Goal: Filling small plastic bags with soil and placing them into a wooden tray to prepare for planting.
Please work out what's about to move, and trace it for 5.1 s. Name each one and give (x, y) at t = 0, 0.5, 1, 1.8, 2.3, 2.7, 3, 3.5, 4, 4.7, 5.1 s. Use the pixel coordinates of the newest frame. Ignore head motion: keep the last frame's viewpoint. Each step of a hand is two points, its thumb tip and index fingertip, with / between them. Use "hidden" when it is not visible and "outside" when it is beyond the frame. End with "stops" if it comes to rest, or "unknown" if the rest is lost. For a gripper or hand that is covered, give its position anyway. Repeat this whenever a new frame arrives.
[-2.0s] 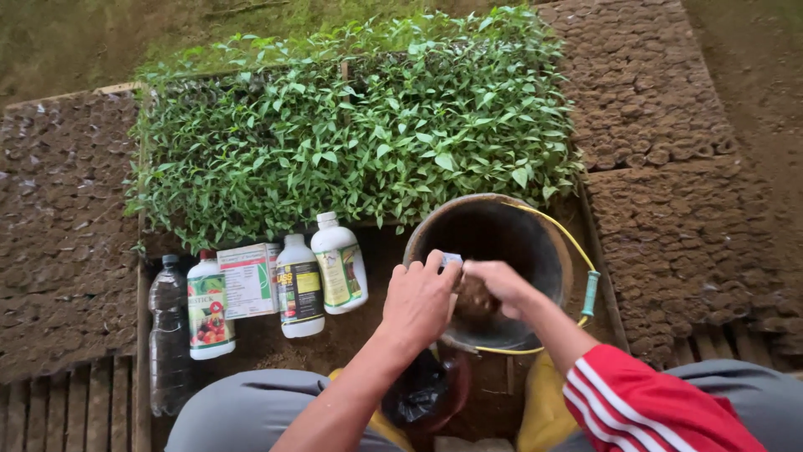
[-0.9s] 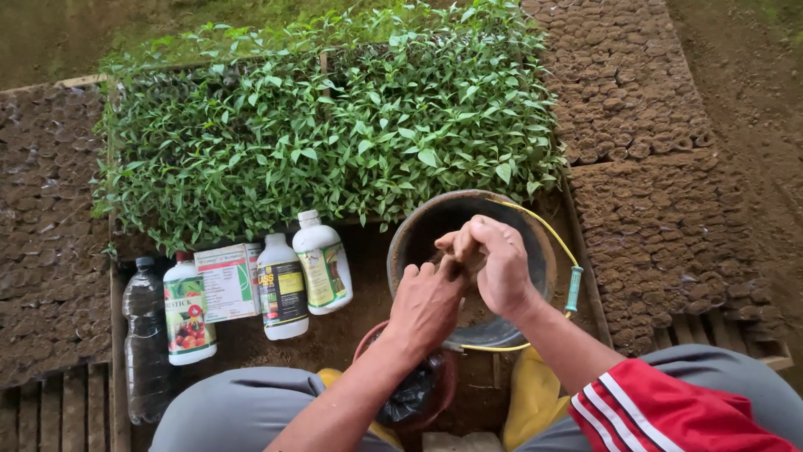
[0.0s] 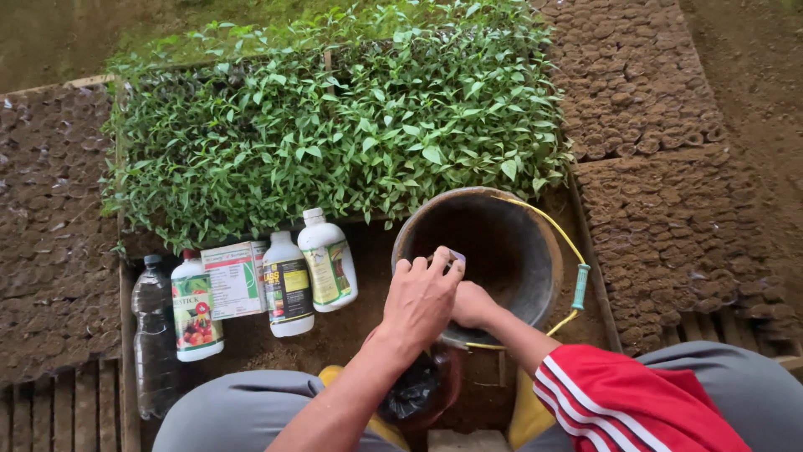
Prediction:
small clear plastic bag: (454, 259) (459, 261) (458, 259) (462, 248) (464, 240) (470, 239) (466, 241) (465, 242) (452, 237) (458, 242) (468, 254)
left hand: (448, 279)/(458, 263) (445, 278)/(461, 263) (447, 282)/(459, 276) (459, 263)/(470, 247) (476, 266)/(466, 233) (484, 256)/(479, 238) (483, 255)/(481, 238) (480, 254)/(476, 231) (471, 252)/(465, 229) (475, 256)/(468, 238) (483, 269)/(481, 247)
right hand: (438, 301)/(441, 304) (498, 196)/(489, 216) (481, 212)/(477, 242) (455, 260)/(455, 255) (455, 254)/(455, 238) (466, 249)/(461, 230) (474, 241)/(466, 213) (499, 236)/(460, 238) (465, 268)/(465, 259) (483, 230)/(479, 250) (526, 162)/(518, 196)

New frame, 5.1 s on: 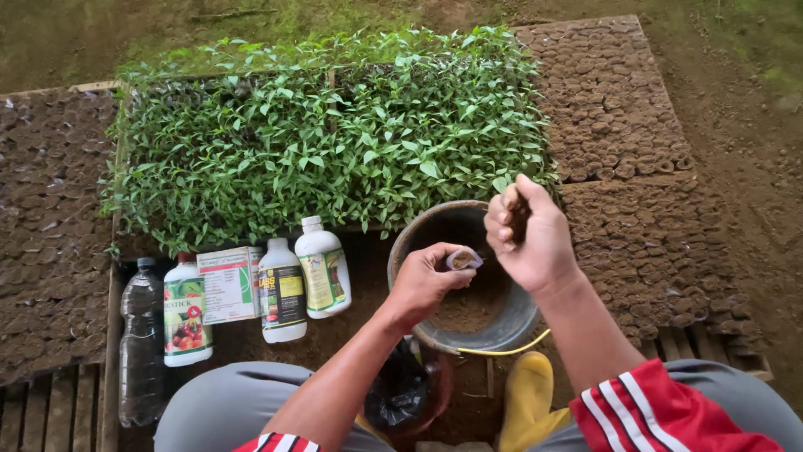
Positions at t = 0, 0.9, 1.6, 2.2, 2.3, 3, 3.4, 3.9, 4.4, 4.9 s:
small clear plastic bag: (463, 261) (470, 264) (470, 259) (467, 253) (467, 255) (466, 260) (468, 271) (477, 281) (481, 278) (656, 215)
left hand: (477, 274)/(475, 255) (485, 280)/(483, 258) (485, 269)/(485, 248) (478, 274)/(486, 252) (477, 273)/(485, 253) (477, 282)/(468, 224) (479, 290)/(469, 225) (474, 300)/(482, 289) (482, 299)/(487, 287) (482, 301)/(473, 262)
right hand: (519, 175)/(511, 205) (499, 192)/(502, 232) (505, 233)/(460, 239) (490, 236)/(448, 251) (494, 239)/(449, 238) (474, 278)/(465, 246) (465, 287)/(470, 260) (476, 291)/(479, 268) (480, 294)/(478, 265) (645, 229)/(648, 208)

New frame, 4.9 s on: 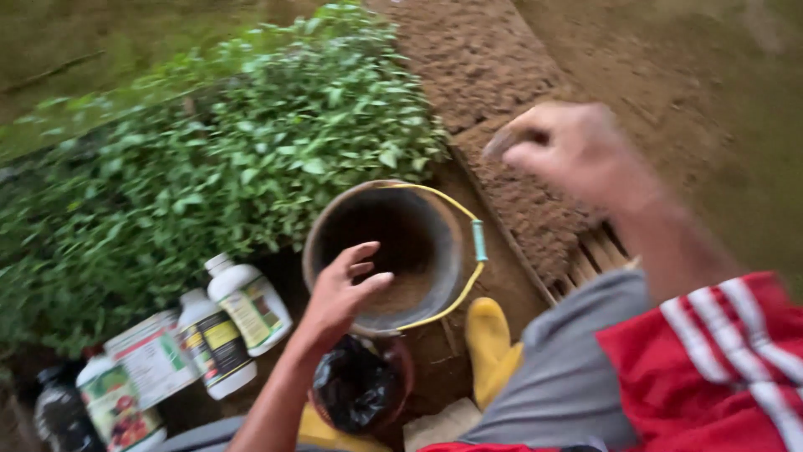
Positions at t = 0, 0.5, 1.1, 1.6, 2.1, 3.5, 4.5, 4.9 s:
small clear plastic bag: (504, 142) (624, 265) (579, 257) (569, 267) hidden hidden hidden hidden
left hand: (391, 278)/(376, 244) (379, 285)/(369, 262) (379, 297)/(368, 278) (380, 292)/(369, 276) (375, 289)/(366, 273) (438, 256)/(468, 232) (307, 273)/(268, 223) (281, 286)/(243, 247)
right hand: (499, 158)/(497, 137) (619, 267)/(624, 268) (580, 257)/(580, 262) (581, 264)/(572, 258) (570, 260)/(589, 253) (348, 201)/(343, 194) (362, 250)/(345, 236) (351, 385)/(350, 387)

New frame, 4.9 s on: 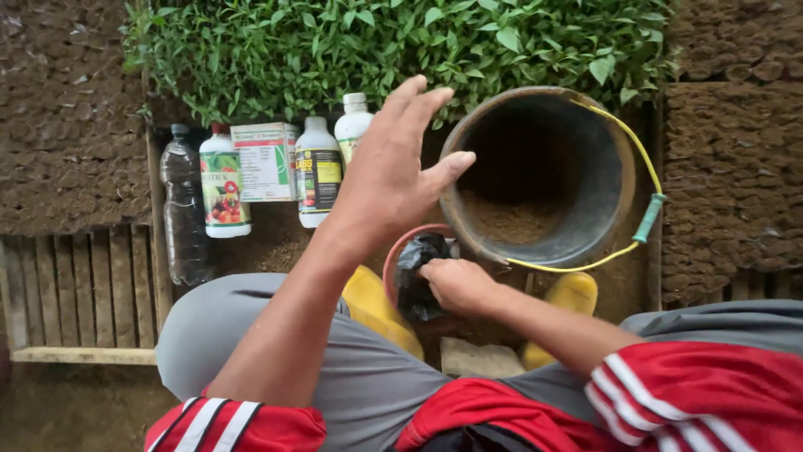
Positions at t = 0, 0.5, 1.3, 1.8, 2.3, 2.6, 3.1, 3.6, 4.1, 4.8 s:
small clear plastic bag: hidden hidden hidden hidden hidden hidden hidden (405, 210) (513, 195) (531, 169)
small red plastic pot: (433, 277) (431, 271) (423, 244) (419, 227) stops
black plastic bag: (423, 276) (426, 278) (419, 244) (418, 230) (412, 221) (415, 230) (410, 227) (415, 229) (417, 201) (417, 201)
left hand: (468, 158)/(448, 92) (412, 263)/(403, 260) (386, 215)/(394, 213) (424, 196)/(410, 192) (421, 259)/(425, 260) (415, 227)/(415, 226) (385, 215)/(384, 216) (396, 210)/(397, 210) (522, 195)/(518, 195) (526, 170)/(520, 167)
right hand: (433, 283)/(428, 282) (452, 291)/(460, 283) (458, 272)/(478, 270) (441, 271)/(453, 290) (496, 275)/(493, 269) (548, 224)/(538, 210) (527, 233)/(518, 223) (537, 217)/(528, 206) (546, 190)/(531, 174) (554, 160)/(541, 166)

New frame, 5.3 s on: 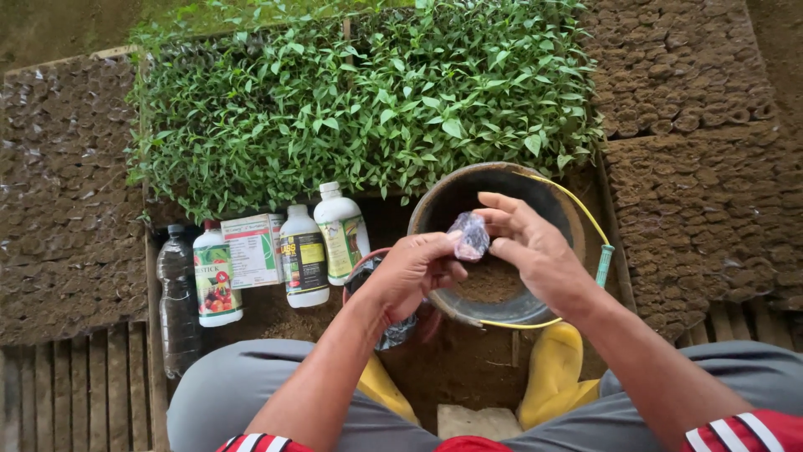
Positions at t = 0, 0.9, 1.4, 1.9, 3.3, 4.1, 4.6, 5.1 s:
small clear plastic bag: (469, 236) (478, 231) (474, 244) (477, 234) (454, 229) (466, 238) (461, 228) (452, 228)
left hand: (465, 238)/(465, 249) (473, 257)/(476, 230) (474, 237)/(478, 235) (477, 250)/(479, 227) (460, 268)/(461, 231) (474, 274)/(472, 259) (464, 263)/(469, 232) (450, 259)/(455, 229)
right hand: (494, 248)/(478, 194) (488, 234)/(489, 231) (476, 241)/(469, 240) (486, 234)/(482, 234) (452, 269)/(460, 272) (506, 180)/(496, 213) (505, 188)/(481, 203) (482, 266)/(508, 251)

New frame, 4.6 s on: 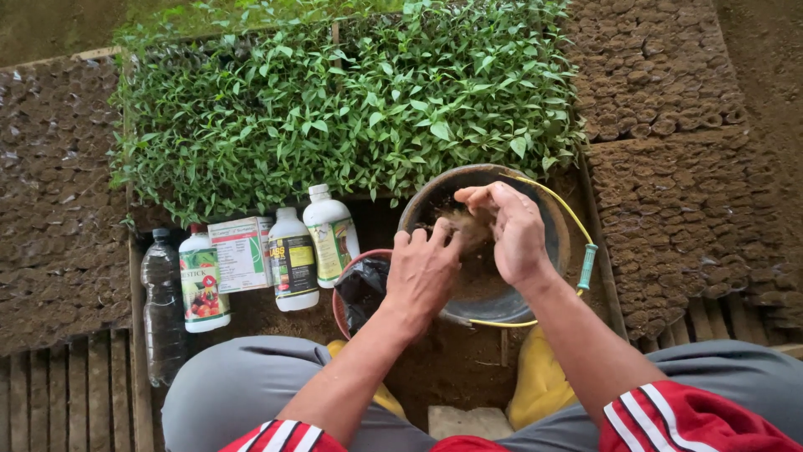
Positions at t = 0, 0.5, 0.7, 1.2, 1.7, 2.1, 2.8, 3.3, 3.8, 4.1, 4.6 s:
small clear plastic bag: (450, 229) (441, 229) (450, 232) (453, 234) (453, 236) (455, 235) (469, 218) (462, 222) (462, 222) (460, 221) (454, 219)
left hand: (453, 263)/(458, 233) (440, 259)/(445, 230) (444, 260)/(452, 235) (444, 261)/(455, 238) (454, 274)/(457, 250) (458, 271)/(458, 252) (444, 233)/(439, 189) (479, 247)/(476, 221) (479, 235)/(478, 210) (474, 234)/(473, 219) (471, 234)/(470, 205)
right hand: (493, 188)/(470, 203) (472, 267)/(496, 252) (442, 280)/(470, 271) (448, 257)/(449, 267) (489, 180)/(475, 207) (476, 198)/(456, 210) (458, 228)/(452, 210) (456, 239)/(452, 216) (485, 233)/(461, 211) (491, 226)/(452, 214) (488, 207)/(461, 203)

